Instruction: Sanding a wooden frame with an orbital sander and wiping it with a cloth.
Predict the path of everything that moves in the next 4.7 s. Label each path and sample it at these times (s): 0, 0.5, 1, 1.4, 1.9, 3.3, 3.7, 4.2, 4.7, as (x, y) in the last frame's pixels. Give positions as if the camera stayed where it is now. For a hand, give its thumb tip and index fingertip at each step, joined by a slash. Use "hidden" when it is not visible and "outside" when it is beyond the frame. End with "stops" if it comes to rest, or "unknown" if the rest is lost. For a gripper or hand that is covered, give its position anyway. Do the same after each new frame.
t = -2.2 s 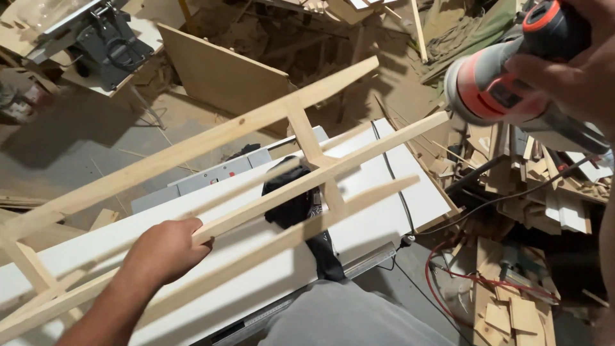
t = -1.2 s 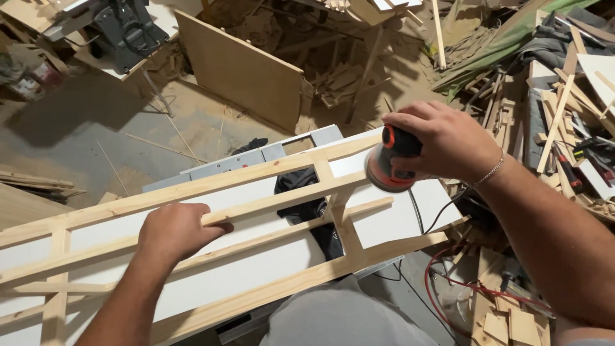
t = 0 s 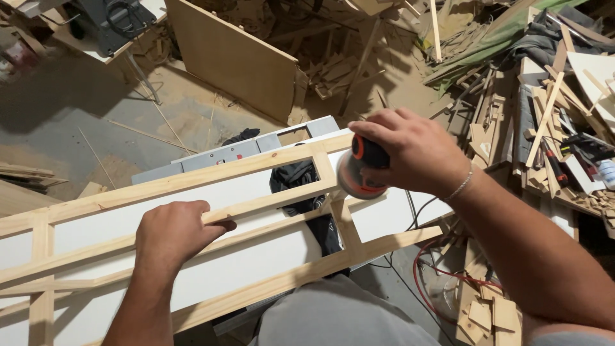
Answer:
orange and gray orbital sander: (365, 165) (382, 162) (385, 157) (339, 172) (352, 166) (370, 168) (384, 165) (363, 172) (398, 158)
right hand: (366, 176)/(354, 129) (387, 174)/(373, 124) (388, 166)/(385, 119) (340, 179)/(331, 132) (354, 175)/(349, 127) (373, 175)/(365, 126) (387, 173)/(383, 126) (368, 184)/(358, 132) (404, 169)/(400, 117)

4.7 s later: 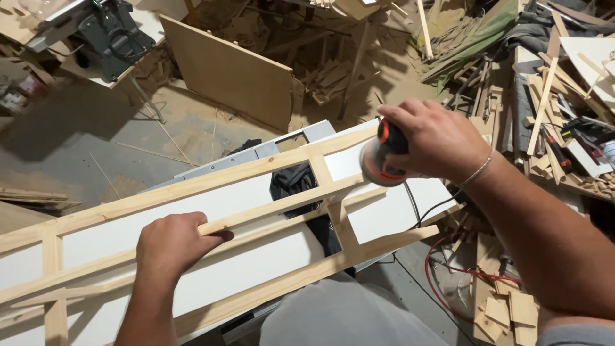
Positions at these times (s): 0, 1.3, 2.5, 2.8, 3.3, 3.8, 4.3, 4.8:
long wooden frame: (207, 233) (261, 201) (238, 217) (240, 230) (251, 233) (260, 223) (259, 218) (256, 214)
orange and gray orbital sander: (384, 154) (489, 182) (401, 161) (404, 161) (418, 161) stops
left hand: (227, 239)/(204, 237) (331, 189)/(344, 177) (335, 198)/(308, 197) (343, 194)/(313, 219) (342, 209)/(318, 224) (344, 200)/(317, 221) (337, 191)/(315, 212) (338, 187)/(312, 207)
right hand: (392, 164)/(382, 113) (529, 161)/(533, 133) (397, 163)/(395, 140) (402, 163)/(405, 137) (416, 161)/(420, 137) (415, 159)/(420, 135) (414, 161)/(422, 140) (412, 163)/(418, 140)

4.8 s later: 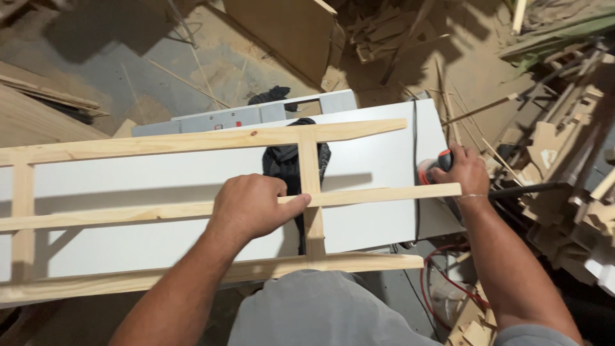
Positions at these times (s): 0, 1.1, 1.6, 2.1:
long wooden frame: (197, 210) (178, 217) (168, 187) (190, 193)
orange and gray orbital sander: (438, 170) (454, 179) stops
left hand: (307, 199)/(272, 212) (192, 228)/(173, 219) (180, 207)/(157, 206) (177, 238)/(177, 231)
right hand: (434, 171)/(452, 145) (378, 212)/(386, 194) (382, 176)/(380, 164) (385, 198)/(376, 185)

